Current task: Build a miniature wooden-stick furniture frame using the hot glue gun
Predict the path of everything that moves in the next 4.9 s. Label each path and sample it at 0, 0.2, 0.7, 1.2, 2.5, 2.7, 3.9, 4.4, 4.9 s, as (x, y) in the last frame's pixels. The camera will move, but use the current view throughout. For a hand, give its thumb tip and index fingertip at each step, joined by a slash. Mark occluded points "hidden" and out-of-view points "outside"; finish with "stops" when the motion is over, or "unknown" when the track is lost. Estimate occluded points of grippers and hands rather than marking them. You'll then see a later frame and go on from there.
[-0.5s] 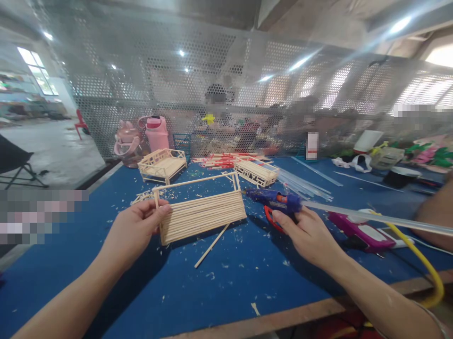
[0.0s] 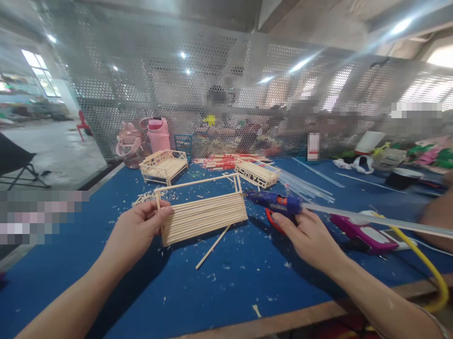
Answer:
long slatted wooden-stick frame: (202, 210) (203, 211) (203, 210) (195, 201) (192, 203) (192, 203) (217, 205) stops
blue hot glue gun: (277, 202) (278, 202) (284, 201) (292, 194) (253, 184) (254, 184) (223, 213) (219, 219) (220, 222)
left hand: (178, 206)/(172, 209) (179, 206)/(173, 211) (180, 209)/(174, 211) (170, 215)/(167, 217) (172, 221)/(174, 226) (171, 221)/(173, 226) (181, 237)/(187, 234) (183, 236)/(187, 236) (181, 237)/(185, 242)
right hand: (274, 212)/(275, 224) (275, 212)/(285, 233) (279, 210)/(274, 218) (287, 205)/(279, 212) (254, 193)/(252, 190) (253, 192)/(251, 190) (224, 224)/(212, 219) (219, 232)/(209, 220) (222, 234)/(213, 224)

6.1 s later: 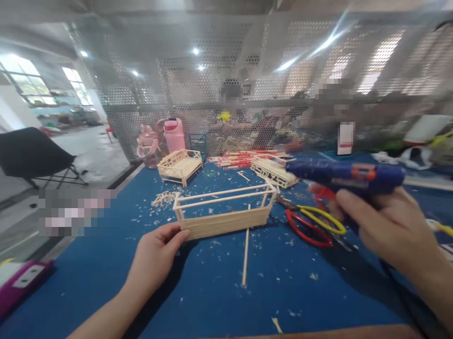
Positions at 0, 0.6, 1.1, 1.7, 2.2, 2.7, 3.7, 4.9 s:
long slatted wooden-stick frame: (225, 214) (226, 215) (224, 215) (212, 204) (217, 205) (217, 205) (211, 204) (225, 205)
blue hot glue gun: (347, 177) (324, 225) (329, 228) (328, 186) (280, 194) (282, 197) (278, 161) (297, 169)
single long wooden stick: (247, 245) (247, 245) (247, 245) (247, 245) (247, 245) (247, 245) (247, 245) (254, 281)
left hand: (194, 229)/(196, 231) (194, 231)/(194, 231) (191, 231)/(194, 232) (195, 217)/(185, 215) (268, 238)/(261, 251) (312, 236)/(288, 247) (180, 203)/(172, 205) (198, 220)/(187, 196)
right hand: (332, 194)/(329, 207) (325, 234)/(311, 217) (339, 236)/(322, 220) (333, 201)/(321, 190) (301, 212)/(289, 190) (295, 210)/(283, 192) (274, 182)/(267, 179) (262, 265)/(259, 269)

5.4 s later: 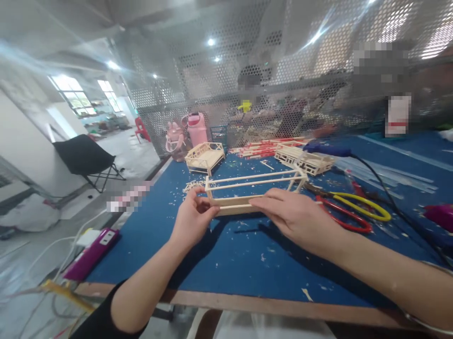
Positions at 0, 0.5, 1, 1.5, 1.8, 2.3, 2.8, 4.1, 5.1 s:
long slatted wooden-stick frame: (249, 195) (249, 193) (247, 194) (246, 194) (247, 193) (248, 192) (249, 190) (248, 193) (243, 188)
single long wooden stick: (248, 205) (241, 194) (238, 197) (238, 196) (240, 195) (254, 194) (243, 206) (239, 194) (244, 187)
left hand: (221, 208)/(209, 193) (218, 206)/(212, 203) (217, 206)/(215, 206) (217, 205)/(214, 206) (217, 206)/(214, 207) (219, 200)/(212, 203) stops
right hand: (265, 205)/(250, 206) (260, 193)/(246, 192) (255, 197)/(240, 195) (256, 196)/(240, 196) (257, 194)/(239, 194) (312, 201)/(303, 193) (243, 205)/(248, 208) (259, 196)/(241, 192) (249, 189)/(236, 187)

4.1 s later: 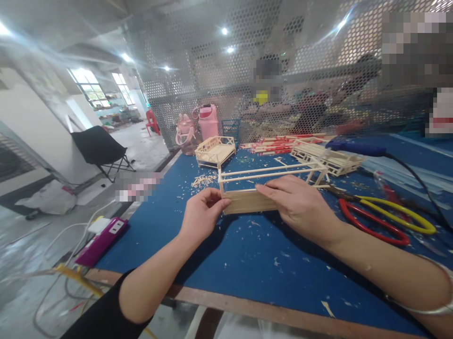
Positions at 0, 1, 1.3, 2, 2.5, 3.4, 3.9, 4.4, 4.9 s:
long slatted wooden-stick frame: (263, 189) (258, 183) (258, 183) (257, 183) (260, 187) (259, 186) (264, 183) (284, 173) (294, 176)
left hand: (230, 200)/(225, 202) (234, 195)/(223, 199) (235, 194)/(222, 198) (234, 193)/(222, 196) (229, 196)/(220, 193) (229, 194)/(227, 194) (234, 187)/(225, 186) (234, 190)/(238, 186) (269, 215)/(263, 220)
right hand: (277, 193)/(255, 188) (265, 185)/(249, 182) (261, 185)/(245, 180) (262, 190)/(245, 181) (266, 193)/(247, 185) (264, 192)/(248, 184) (319, 186)/(316, 178) (350, 153)/(326, 146) (315, 124)/(311, 121)

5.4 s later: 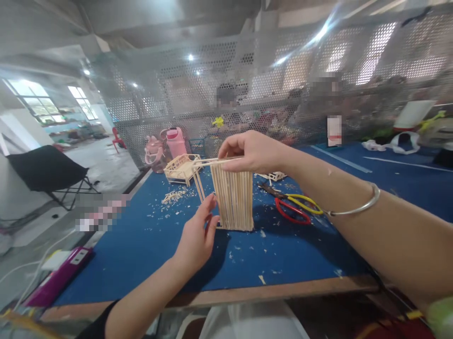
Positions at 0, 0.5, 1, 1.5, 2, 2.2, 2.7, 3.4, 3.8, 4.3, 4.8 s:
long slatted wooden-stick frame: (228, 195) (226, 200) (228, 197) (231, 201) (226, 203) (226, 203) (225, 203) (220, 218) (232, 202) (227, 198) (226, 197)
left hand: (219, 218)/(216, 196) (214, 183)/(221, 177) (218, 183)/(223, 179) (221, 185)/(226, 185) (214, 184)/(221, 178) (217, 181)/(224, 178) (218, 172)/(226, 170) (244, 202)/(244, 203) (234, 177)/(237, 176) (197, 197)/(195, 194) (197, 195)/(198, 199)
right hand: (223, 168)/(222, 163) (220, 171)/(211, 170) (224, 172)/(213, 169) (227, 174)/(215, 175) (225, 173)/(213, 173) (225, 174)/(214, 175) (228, 169)/(217, 170) (245, 201)/(248, 200) (249, 186)/(251, 192) (248, 190)/(253, 193) (247, 190)/(254, 195)

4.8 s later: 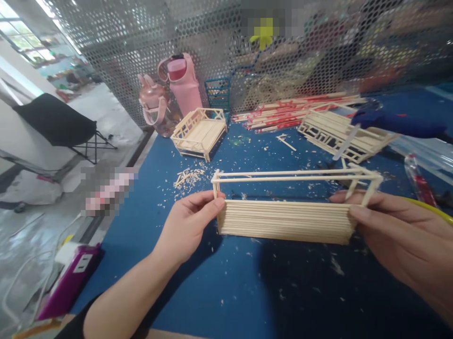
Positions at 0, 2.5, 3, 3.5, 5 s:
long slatted wooden-stick frame: (287, 209) (277, 225) (277, 226) (268, 234) (270, 235)
blue hot glue gun: (400, 122) (388, 119) (348, 151) (292, 195) (280, 196)
left hand: (228, 199)/(228, 200) (233, 215)/(228, 201) (233, 225)/(232, 206) (233, 227)/(235, 213) (231, 225)/(228, 211)
right hand: (341, 205)/(341, 204) (393, 141)/(410, 107) unknown

